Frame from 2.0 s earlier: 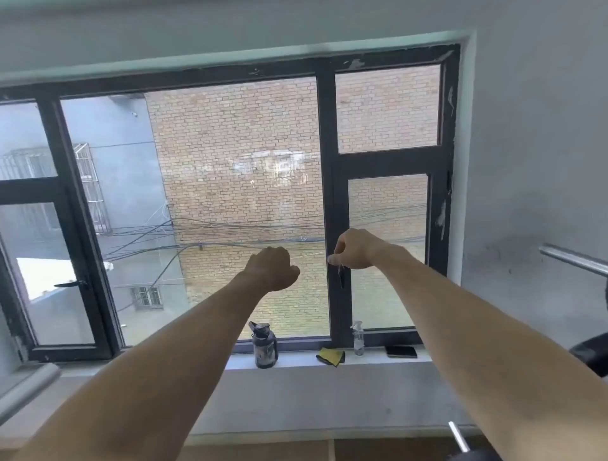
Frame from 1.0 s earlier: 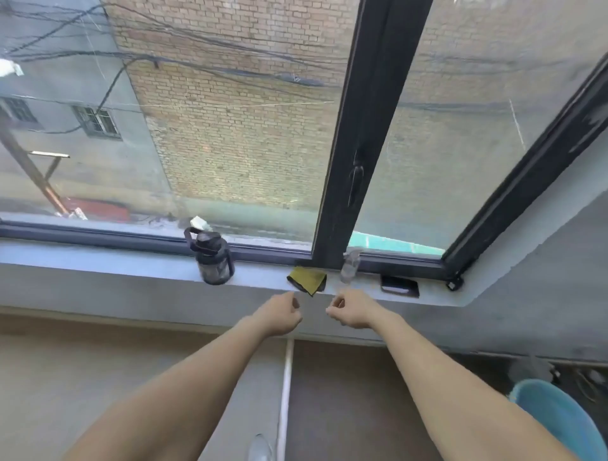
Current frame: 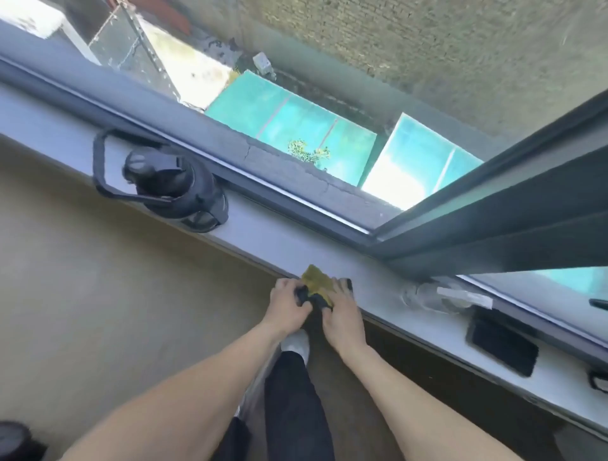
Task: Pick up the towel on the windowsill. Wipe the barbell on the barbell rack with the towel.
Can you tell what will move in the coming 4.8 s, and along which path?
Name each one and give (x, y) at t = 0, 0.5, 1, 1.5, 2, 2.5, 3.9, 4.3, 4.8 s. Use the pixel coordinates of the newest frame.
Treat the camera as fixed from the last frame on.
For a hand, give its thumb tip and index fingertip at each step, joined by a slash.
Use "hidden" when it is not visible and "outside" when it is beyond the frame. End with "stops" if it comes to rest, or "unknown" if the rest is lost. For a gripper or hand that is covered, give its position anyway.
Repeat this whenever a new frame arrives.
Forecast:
yellow and dark grey towel: (316, 287) (214, 457) outside hidden hidden hidden hidden hidden hidden
left hand: (309, 305)/(306, 290) (181, 452)/(173, 442) outside unknown
right hand: (329, 307)/(319, 286) (227, 452)/outside unknown

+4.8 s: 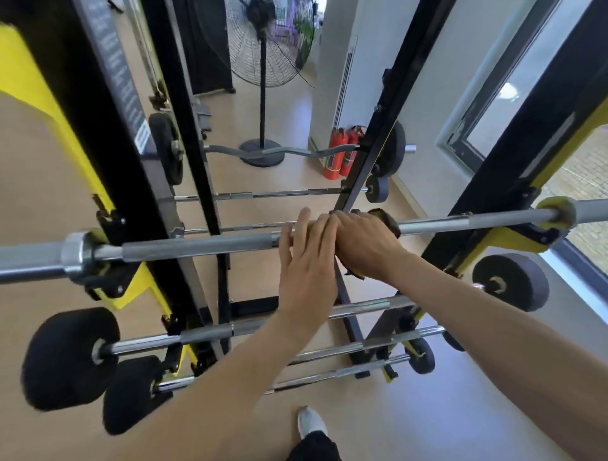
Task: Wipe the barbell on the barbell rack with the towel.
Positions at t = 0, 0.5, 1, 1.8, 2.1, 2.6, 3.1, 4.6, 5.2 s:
yellow and dark grey towel: (372, 228) (275, 247) (172, 242) (231, 338) (216, 333) (233, 331) (246, 325) (406, 299) (428, 306)
left hand: (325, 253)/(328, 217) (229, 279)/(221, 237) (177, 323)/(162, 291) (208, 333)/(205, 330) (194, 347)/(196, 354) (194, 360)/(171, 331) (209, 350)/(191, 319) (289, 335)/(256, 320) (346, 360)/(348, 366)
right hand: (329, 236)/(327, 231) (249, 244)/(246, 232) (162, 284)/(143, 247) (230, 328)/(234, 302) (201, 358)/(202, 323) (192, 335)/(196, 328) (212, 343)/(212, 325) (406, 313)/(398, 295) (437, 332)/(431, 314)

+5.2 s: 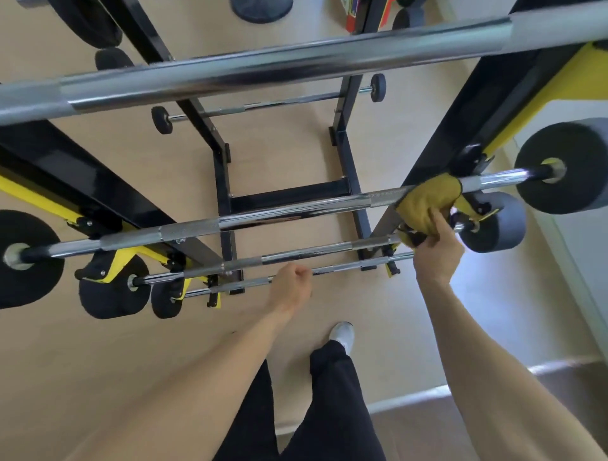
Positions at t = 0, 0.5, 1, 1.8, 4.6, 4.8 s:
yellow and dark grey towel: (430, 203) (386, 273) (413, 230) (381, 244) (237, 304) (259, 296)
left hand: (307, 268)/(311, 274) (394, 283)/(382, 271) (395, 247)/(393, 246) (363, 269)/(359, 268) (230, 298)/(239, 294) (252, 291)/(257, 290)
right hand: (434, 237)/(432, 213) (384, 279)/(382, 263) (412, 240)/(419, 212) (382, 257)/(382, 228) (238, 314)/(233, 295) (261, 293)/(254, 281)

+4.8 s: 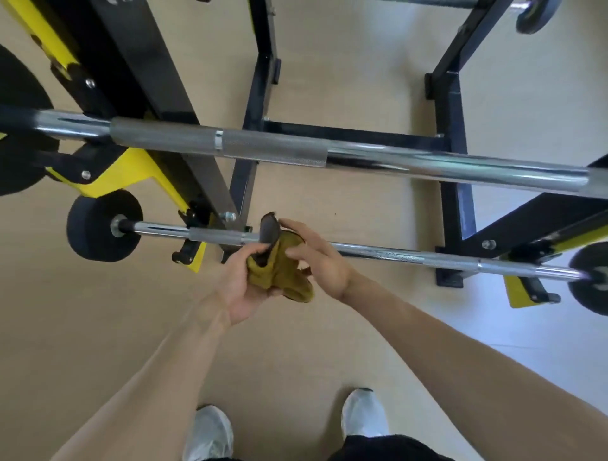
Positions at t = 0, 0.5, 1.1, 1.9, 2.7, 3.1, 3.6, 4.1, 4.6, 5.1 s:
yellow and dark grey towel: (279, 263) (228, 232) (212, 251) (236, 239) (284, 244) (331, 248) (373, 252) (427, 258) (497, 266) (487, 277)
left hand: (267, 248)/(279, 249) (229, 274)/(232, 294) (201, 265)/(230, 268) (225, 255)/(233, 263) (247, 248)/(256, 235) (262, 246)/(257, 234) (319, 246)/(306, 240) stops
right hand: (287, 255)/(277, 229) (223, 191)/(220, 188) (211, 213)/(218, 194) (249, 241)/(245, 228) (272, 242)/(278, 234) (315, 244)/(324, 239) (350, 250)/(367, 244) (403, 251)/(419, 252) (482, 274)/(492, 258) (478, 292)/(513, 264)

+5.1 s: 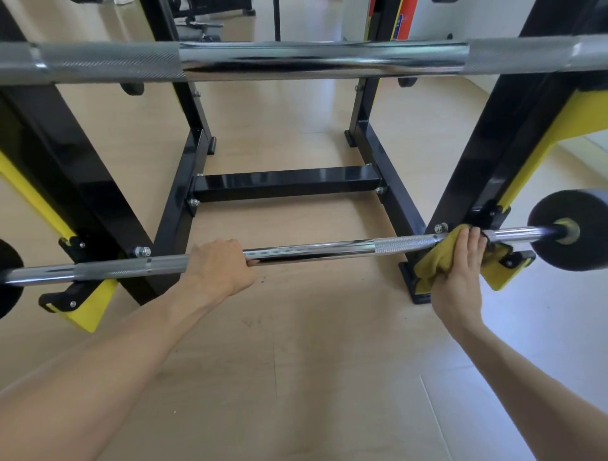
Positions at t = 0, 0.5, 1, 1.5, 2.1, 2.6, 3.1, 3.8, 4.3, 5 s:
yellow and dark grey towel: (450, 255) (326, 300) hidden hidden hidden hidden outside outside outside outside
left hand: (250, 263)/(236, 259) (266, 305)/(298, 193) unknown
right hand: (450, 277)/(469, 231) (316, 248)/(296, 257) unknown

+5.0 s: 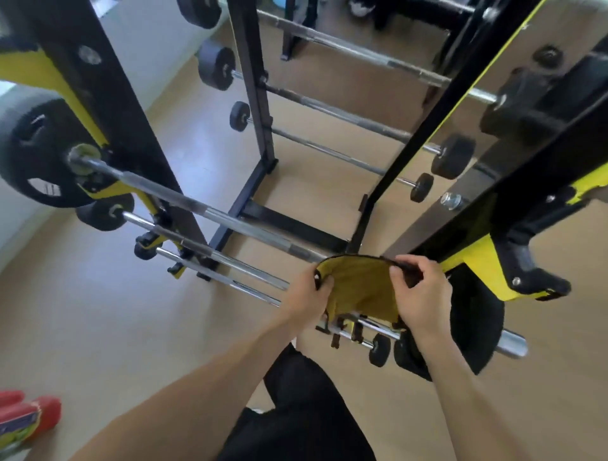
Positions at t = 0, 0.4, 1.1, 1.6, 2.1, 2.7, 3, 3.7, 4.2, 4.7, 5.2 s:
yellow and dark grey towel: (361, 288) (347, 270) (277, 243) (236, 229) (185, 203) (163, 195) (149, 191) (136, 265) (157, 238) (160, 240) (180, 245)
left hand: (334, 269)/(334, 265) (336, 253)/(335, 243) (272, 269)/(278, 258) (220, 248)/(231, 234) (177, 228)/(176, 211) (143, 209)/(139, 189) (127, 212)/(122, 190) (138, 261)/(147, 257) (139, 240)/(144, 248) (153, 246)/(146, 251) (174, 245)/(179, 251)
right hand: (393, 266)/(397, 257) (343, 291)/(353, 265) (256, 244)/(270, 247) (226, 231)/(230, 230) (174, 208)/(185, 210) (139, 187)/(147, 187) (121, 183)/(130, 168) (124, 272)/(135, 248) (174, 219)/(170, 219) (157, 236)/(171, 229) (184, 238)/(190, 237)

